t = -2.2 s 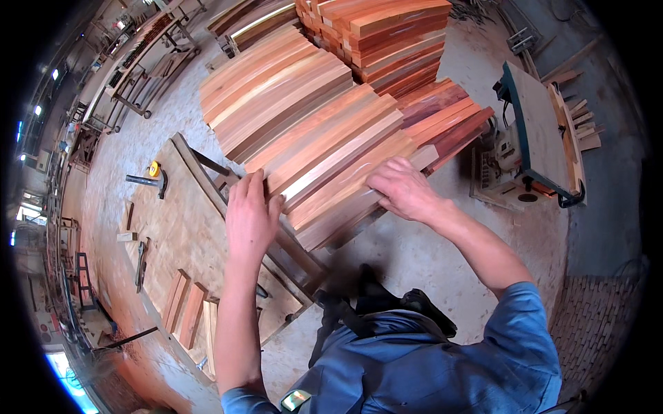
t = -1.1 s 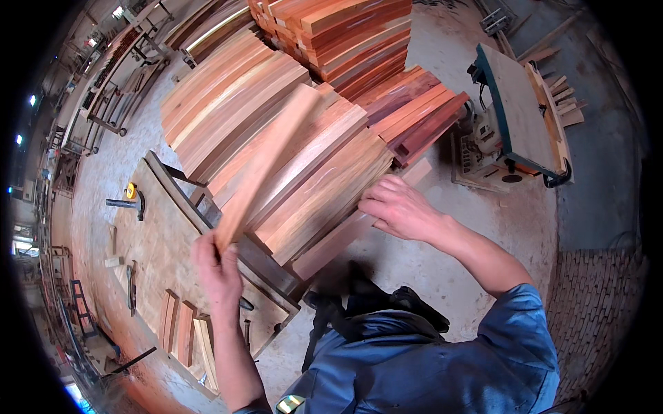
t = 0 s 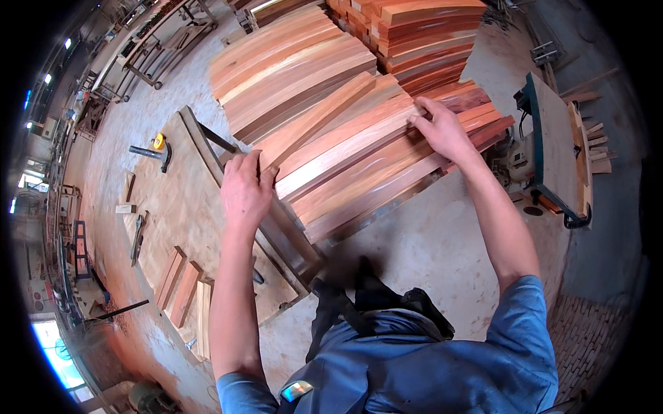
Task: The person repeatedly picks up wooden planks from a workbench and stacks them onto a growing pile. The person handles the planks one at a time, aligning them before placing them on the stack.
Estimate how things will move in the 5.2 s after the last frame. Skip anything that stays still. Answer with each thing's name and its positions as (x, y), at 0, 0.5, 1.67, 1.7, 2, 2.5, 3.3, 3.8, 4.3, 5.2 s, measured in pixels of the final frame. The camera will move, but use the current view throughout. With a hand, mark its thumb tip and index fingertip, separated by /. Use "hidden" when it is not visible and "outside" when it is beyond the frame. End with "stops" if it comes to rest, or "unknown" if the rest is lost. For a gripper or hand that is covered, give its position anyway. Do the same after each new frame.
orange wooden plank: (313, 120) (303, 131) stops
pale pink wooden plank: (346, 149) (346, 151) (357, 180) (356, 180) (362, 182) stops
tan streaked wooden plank: (363, 176) (363, 176) (363, 176) (363, 176) (363, 176) (353, 163) (353, 164) (354, 171) stops
salmon wooden plank: (338, 136) (338, 136) (338, 136) (338, 136) (338, 136) (338, 136) (338, 136) (340, 143) (341, 144) (340, 149)
left hand: (269, 169)/(258, 154) (282, 197)/(294, 204) (301, 223)/(286, 205) (302, 222)/(288, 204) (291, 214)/(285, 204) (286, 209)/(287, 208) (282, 206)/(277, 200) (290, 201)/(278, 189) (278, 194)/(278, 191) (286, 194)/(279, 188)
right hand: (413, 117)/(421, 98) (416, 117)/(421, 101) (431, 141)/(430, 132) (429, 141)/(429, 132) (429, 134)/(431, 125) (430, 124)/(428, 113) (417, 114)/(421, 102) (409, 117)/(417, 97) (406, 115)/(417, 99) (405, 129)/(409, 103)

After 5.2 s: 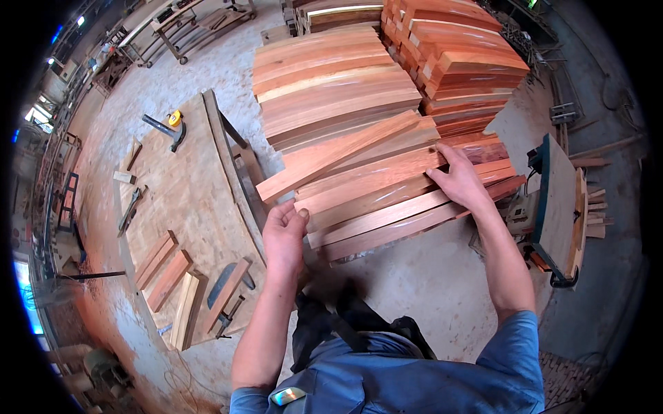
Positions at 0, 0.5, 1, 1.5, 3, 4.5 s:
orange wooden plank: (338, 153) (341, 152) (318, 161) (234, 249) (172, 277) (164, 278)
salmon wooden plank: (367, 177) (356, 170) (330, 177) (247, 259) (179, 283) (171, 284)
left hand: (304, 210)/(297, 202) (277, 210)/(260, 199) (287, 199)/(276, 177) (263, 241)/(244, 204) (180, 291)/(166, 274) (268, 173)/(269, 169)
right hand: (431, 171)/(439, 146) (425, 151)/(434, 122) (382, 164)/(361, 123) (301, 229)/(264, 198) (302, 329)/(301, 312) (434, 129)/(442, 125)

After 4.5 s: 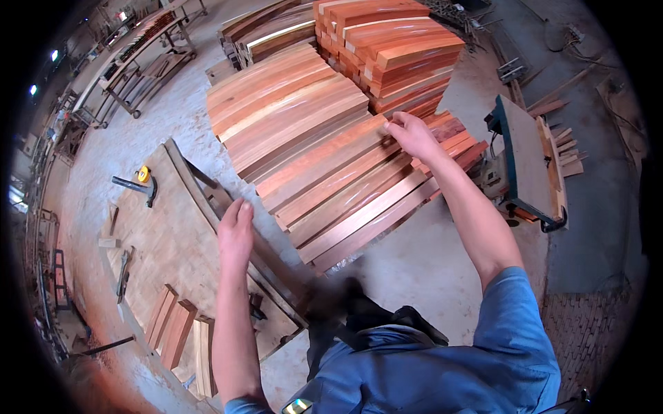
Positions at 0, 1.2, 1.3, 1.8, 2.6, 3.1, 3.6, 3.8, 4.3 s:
orange-brown wooden plank: (323, 155) (339, 178) (341, 177) (309, 199) (219, 286) (134, 325) (155, 310) (159, 307) (152, 318)
orange-brown wooden plank: (336, 181) (344, 188) (345, 187) (322, 216) (232, 299) (147, 327) (165, 313) (167, 310) (160, 322)
left hand: (245, 207)/(245, 202) (280, 227)/(277, 222) (280, 228)/(279, 223) (247, 282)/(224, 266) (255, 343)/(213, 299) (162, 329)/(144, 315) (168, 325)/(156, 308) (168, 325)/(157, 310) (154, 320)/(135, 302)
right hand: (386, 125)/(393, 118) (398, 144)/(398, 140) (402, 140)/(402, 137) (402, 172)/(397, 138) (181, 307)/(167, 273) (296, 252)/(284, 247) (334, 300)/(325, 294) (326, 300)/(323, 291) (378, 237)/(375, 227)

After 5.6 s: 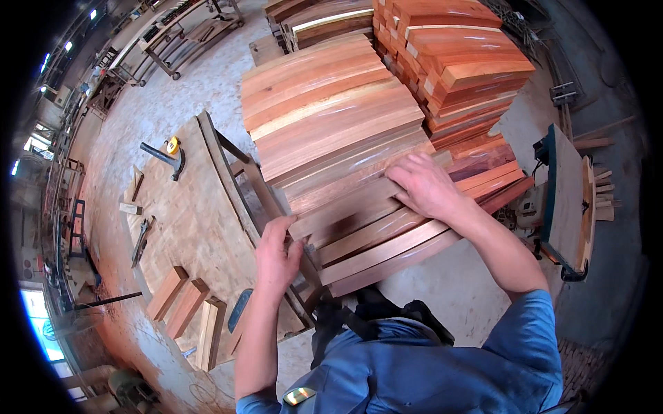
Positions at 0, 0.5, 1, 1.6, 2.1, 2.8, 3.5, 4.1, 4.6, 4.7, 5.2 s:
grey-brown wooden plank: (363, 199) (355, 182) (357, 182) (356, 181) (356, 181) (345, 185) (253, 294) (153, 296) (161, 275) (165, 272) (157, 279)
dusty pink wooden plank: (340, 146) (340, 146) (340, 146) (330, 139) (349, 162) (335, 170) (245, 281) (145, 293) (156, 271) (159, 269) (152, 275)
left hand: (300, 238)/(292, 215) (291, 223)/(280, 203) (289, 219)/(277, 201) (259, 154)/(260, 166) (270, 194)/(270, 193) (292, 199)/(291, 203) (271, 287)/(253, 261) (168, 302)/(152, 289) (164, 284)/(156, 273) (165, 286)/(157, 273) (152, 270)/(144, 255)
right hand: (398, 192)/(389, 176) (388, 182)/(381, 164) (386, 184)/(380, 162) (379, 98)/(395, 89) (415, 125)/(425, 110) (395, 180)/(380, 145) (297, 283)/(261, 260) (313, 314)/(306, 293) (323, 329)/(330, 310) (319, 328)/(328, 310) (337, 284)/(345, 268)

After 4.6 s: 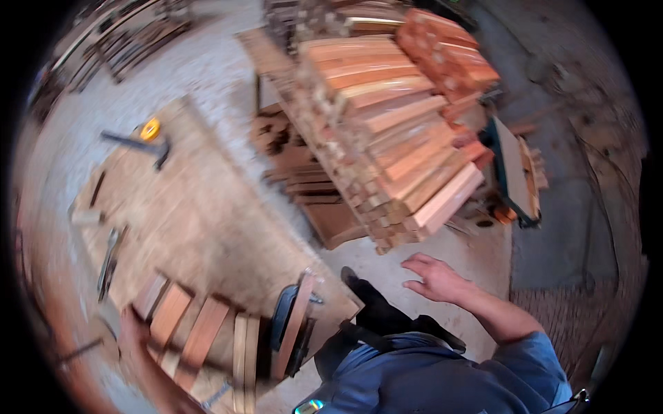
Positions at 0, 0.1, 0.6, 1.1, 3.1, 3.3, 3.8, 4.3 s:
light pinkish-tan wooden plank: (406, 113) (406, 113) (406, 113) (410, 119) (422, 163) stops
brown wooden plank: (401, 109) (401, 109) (401, 109) (401, 109) (409, 112) (405, 113) (413, 112) (459, 137)
reddish-brown wooden plank: hidden hidden hidden hidden (388, 107) (388, 107) (398, 107) (438, 127)
left hand: (146, 316)/(133, 301) (146, 318)/(132, 303) (130, 297)/(116, 277) (316, 257)/(303, 232) (336, 134)/(323, 136) (334, 132)/(329, 134) (340, 134)/(327, 129) (391, 205)/(391, 165)
right hand: (408, 287)/(407, 268) (405, 287)/(405, 269) (431, 227)/(431, 215) (429, 132)/(430, 110) (439, 107)/(435, 99) (429, 103)/(428, 97) (439, 108)/(439, 96) (465, 97)/(456, 91)

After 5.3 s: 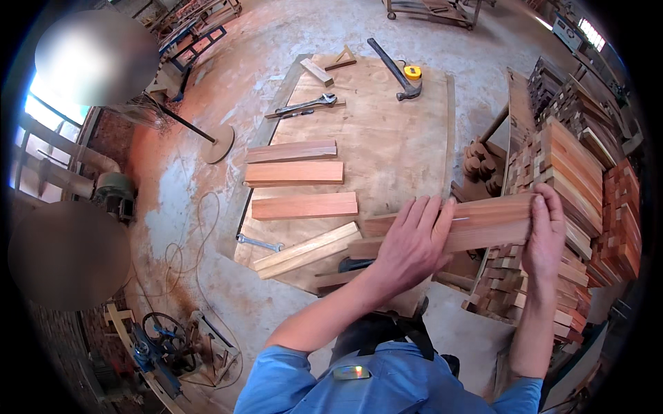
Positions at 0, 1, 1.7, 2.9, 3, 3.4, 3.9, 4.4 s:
brown wooden plank: (451, 237) (296, 150) (298, 150) (291, 150) stops
reddish-brown wooden plank: (456, 214) (296, 144) (298, 143) (288, 141) stops
left hand: (445, 251)/(446, 200) (290, 162)/(294, 139) (290, 161)/(291, 143) (441, 300)/(451, 280) (449, 304)/(457, 283) (433, 320)/(434, 301) (432, 325)/(429, 305) (419, 317)/(420, 298)
right hand: (538, 197)/(533, 186) (486, 306)/(480, 306) (469, 316)/(465, 315) (565, 292)/(576, 275) (559, 287)/(570, 268) (555, 274)/(566, 251) (563, 239)/(568, 220) (570, 251)/(572, 239)

